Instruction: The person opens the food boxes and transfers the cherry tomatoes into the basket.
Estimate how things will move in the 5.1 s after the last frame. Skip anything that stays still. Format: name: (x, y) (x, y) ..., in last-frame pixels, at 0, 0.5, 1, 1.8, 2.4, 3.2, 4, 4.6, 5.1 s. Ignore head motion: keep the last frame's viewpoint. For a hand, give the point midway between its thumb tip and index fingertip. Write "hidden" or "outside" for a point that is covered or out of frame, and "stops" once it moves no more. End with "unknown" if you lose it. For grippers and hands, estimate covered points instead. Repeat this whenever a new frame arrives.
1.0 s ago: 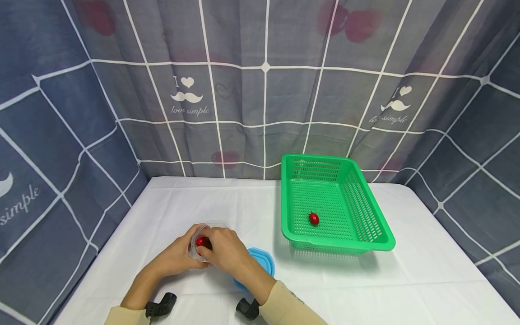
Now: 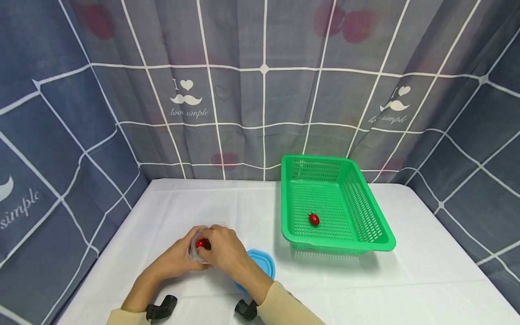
red cherry tomato: (202, 244) (203, 236) (208, 224) (261, 191) (297, 180) (323, 181) (346, 223) stops
right hand: (197, 248) (197, 238) (202, 226) (256, 190) (291, 178) (320, 176) (315, 176) (284, 182) (265, 190)

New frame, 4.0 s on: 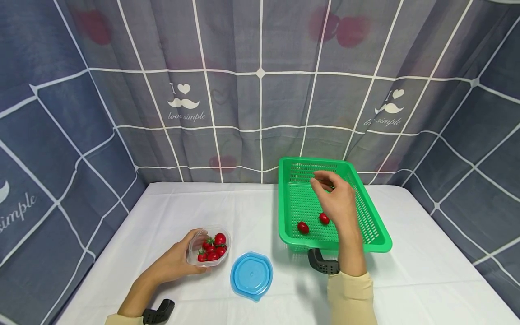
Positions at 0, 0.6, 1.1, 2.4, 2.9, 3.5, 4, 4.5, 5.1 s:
red cherry tomato: (219, 239) (219, 239) (219, 239) (219, 239) (219, 239) (213, 242) (211, 241) (212, 243) (213, 227)
right hand: (312, 178) (281, 184) (262, 192) (209, 237) (204, 243) (203, 247) (202, 245) (201, 248) (208, 230)

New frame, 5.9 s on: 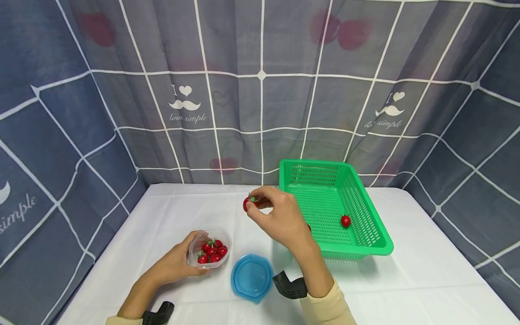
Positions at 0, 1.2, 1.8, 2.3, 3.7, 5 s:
red cherry tomato: (249, 204) (309, 188) (308, 192) (317, 231) stops
right hand: (247, 204) (307, 187) (309, 187) (304, 188) (229, 217) (196, 261)

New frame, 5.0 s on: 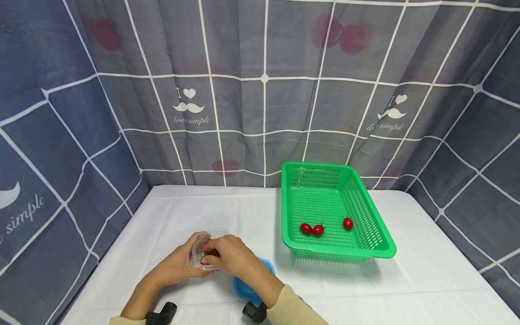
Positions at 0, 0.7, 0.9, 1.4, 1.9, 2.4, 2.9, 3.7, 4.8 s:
red cherry tomato: hidden (209, 256) (208, 255) (213, 246) (222, 230) (244, 210) (280, 191) (314, 186) (298, 242)
right hand: (198, 262) (199, 260) (199, 259) (203, 250) (214, 236) (238, 216) (274, 196) (312, 187) (289, 192)

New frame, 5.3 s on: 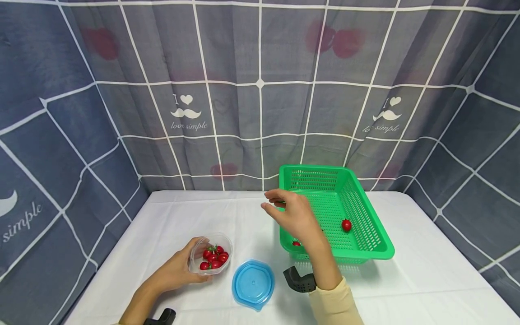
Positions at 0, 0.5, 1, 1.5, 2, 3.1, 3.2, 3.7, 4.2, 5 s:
red cherry tomato: hidden hidden hidden (207, 255) (207, 255) (204, 257) (203, 258) (204, 258) (206, 254) (217, 228)
right hand: (261, 204) (241, 218) (220, 240) (212, 258) (208, 268) (200, 264) (198, 265) (201, 263) (202, 258) (213, 234)

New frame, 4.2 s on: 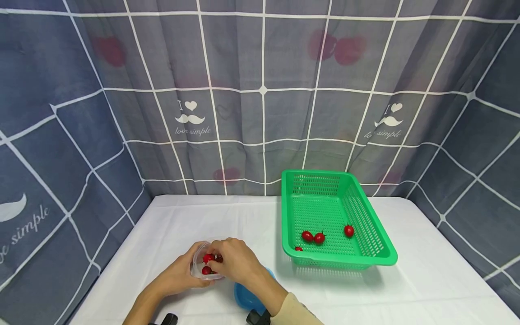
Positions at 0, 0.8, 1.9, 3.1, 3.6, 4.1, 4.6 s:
red cherry tomato: (209, 258) (220, 232) (278, 196) (297, 233) stops
right hand: (205, 262) (217, 237) (275, 201) (304, 196) (295, 198) (267, 208) (244, 223)

